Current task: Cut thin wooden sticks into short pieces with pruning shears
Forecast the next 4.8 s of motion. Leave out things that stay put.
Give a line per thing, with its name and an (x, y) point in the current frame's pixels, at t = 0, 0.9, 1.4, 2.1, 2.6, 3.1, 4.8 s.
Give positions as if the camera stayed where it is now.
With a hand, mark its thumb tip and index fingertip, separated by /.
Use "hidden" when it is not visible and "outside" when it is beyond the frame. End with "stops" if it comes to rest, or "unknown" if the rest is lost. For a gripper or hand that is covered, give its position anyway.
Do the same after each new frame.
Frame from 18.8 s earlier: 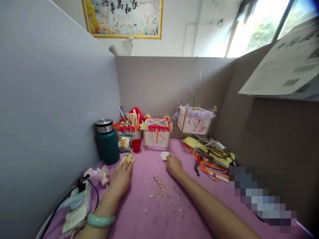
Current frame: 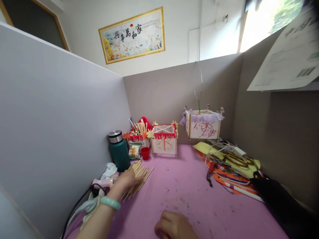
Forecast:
bunch of thin wooden sticks: (138, 178) (139, 177) (135, 178) (140, 174) (137, 175) hidden (124, 159)
left hand: (143, 178)/(133, 166) (133, 174)/(135, 173) (130, 174)/(128, 171) (147, 179)/(141, 177) (135, 173)/(134, 172) unknown

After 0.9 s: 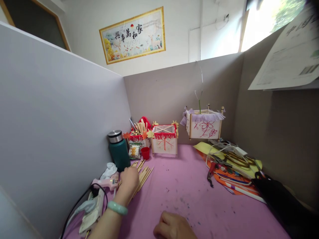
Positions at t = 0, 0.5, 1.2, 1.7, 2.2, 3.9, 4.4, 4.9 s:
bunch of thin wooden sticks: (139, 177) (136, 178) (140, 174) (137, 175) hidden (124, 159) (126, 158) (127, 156)
left hand: (134, 174)/(135, 173) (130, 173)/(128, 171) (147, 179)/(141, 176) (135, 173)/(134, 171) unknown

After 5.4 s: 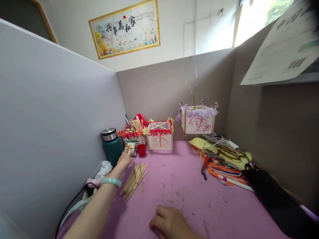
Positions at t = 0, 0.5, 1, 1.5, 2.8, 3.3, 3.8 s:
bunch of thin wooden sticks: (127, 159) (131, 169) (135, 179) (139, 181) stops

